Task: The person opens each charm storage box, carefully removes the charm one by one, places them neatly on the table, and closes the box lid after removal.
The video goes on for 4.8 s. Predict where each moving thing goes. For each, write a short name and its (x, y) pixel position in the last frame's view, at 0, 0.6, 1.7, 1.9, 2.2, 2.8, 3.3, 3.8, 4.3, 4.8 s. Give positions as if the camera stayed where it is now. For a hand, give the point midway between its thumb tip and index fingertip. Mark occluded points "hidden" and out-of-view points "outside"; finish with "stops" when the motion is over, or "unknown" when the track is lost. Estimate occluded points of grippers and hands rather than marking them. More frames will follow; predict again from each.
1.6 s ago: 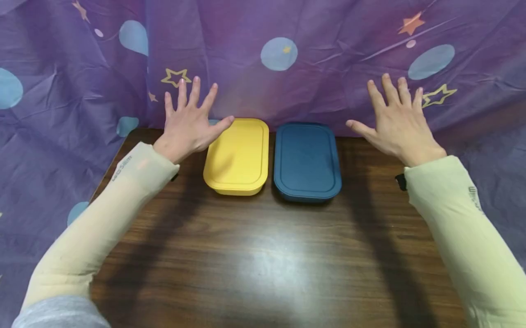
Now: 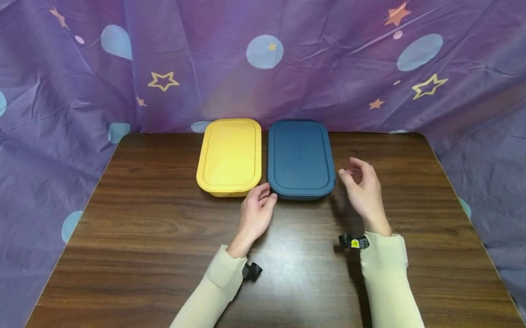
blue box lid: (301, 158) (302, 158) (300, 158) (300, 158) (300, 158) (301, 157) (302, 154) (302, 149) (309, 146) (311, 145)
left hand: (279, 187) (280, 184) (282, 182) (282, 182) (282, 182) (281, 180) (280, 178) (281, 177) (286, 178) (286, 178)
right hand: (351, 164) (340, 177) (335, 180) (336, 180) (335, 180) (336, 179) (337, 177) (339, 174) (346, 172) (347, 167)

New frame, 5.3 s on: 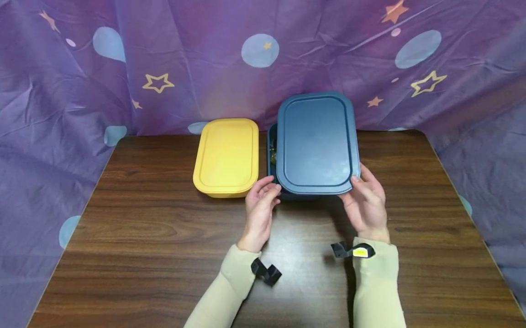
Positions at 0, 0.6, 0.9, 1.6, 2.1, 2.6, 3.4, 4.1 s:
blue box lid: (317, 143) (354, 142) (376, 146) (412, 161) (411, 169) (389, 157) (377, 156) (373, 162)
right hand: (355, 166) (395, 169) (419, 174) (442, 180) (438, 177) (403, 177) (382, 179) (365, 187)

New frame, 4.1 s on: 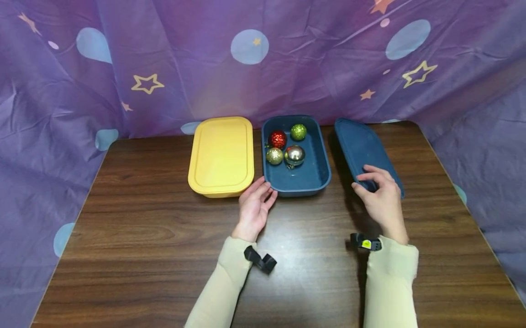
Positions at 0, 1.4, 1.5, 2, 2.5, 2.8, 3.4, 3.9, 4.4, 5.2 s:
blue box lid: (367, 155) (366, 164) (366, 164) (364, 165) stops
left hand: (276, 179) (277, 179) (277, 179) (276, 178) (276, 179) (276, 179) (276, 179) (275, 180) (276, 198) (190, 174)
right hand: (361, 180) (353, 191) (352, 192) (349, 195) (348, 193) (348, 192) (348, 191) (348, 189) (362, 176) (265, 175)

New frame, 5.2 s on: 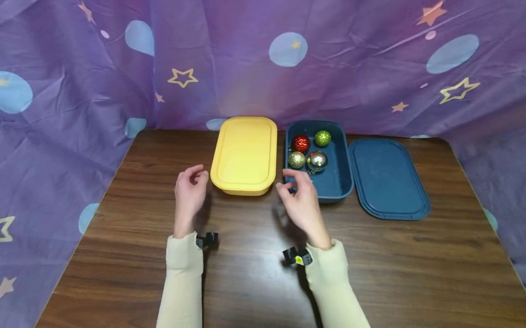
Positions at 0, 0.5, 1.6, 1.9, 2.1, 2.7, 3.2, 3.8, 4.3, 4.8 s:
yellow box lid: (245, 153) (245, 154) (245, 153) (245, 153) (244, 153) (244, 151) (243, 149) (243, 142) (238, 148) (234, 146)
left hand: (214, 169) (220, 173) (226, 174) (225, 173) (225, 172) (224, 170) (222, 167) (221, 170) (219, 168) (213, 166)
right hand: (288, 178) (276, 183) (273, 181) (273, 180) (274, 179) (273, 179) (270, 179) (277, 174) (273, 178) (271, 179)

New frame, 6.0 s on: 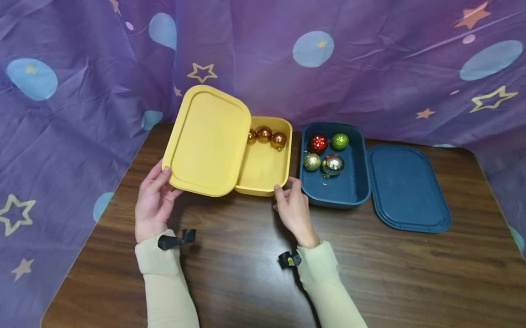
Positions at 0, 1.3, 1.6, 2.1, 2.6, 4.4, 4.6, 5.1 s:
yellow box lid: (207, 141) (191, 146) (199, 150) (197, 153) (197, 159) stops
left hand: (180, 161) (187, 161) (204, 169) (214, 176) (223, 184) (225, 188) (225, 184) (229, 167)

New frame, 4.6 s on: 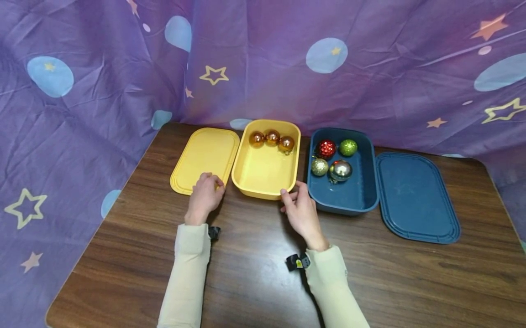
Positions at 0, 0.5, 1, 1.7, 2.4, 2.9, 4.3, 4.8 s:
shiny amber ball ornament: (286, 144) (286, 144) (286, 144) (286, 144) (286, 144) (284, 145) (283, 148) (282, 154)
left hand: (232, 186) (237, 169) (242, 173) stops
right hand: (294, 185) (295, 185) (295, 185) (298, 184) (302, 146) (290, 152) stops

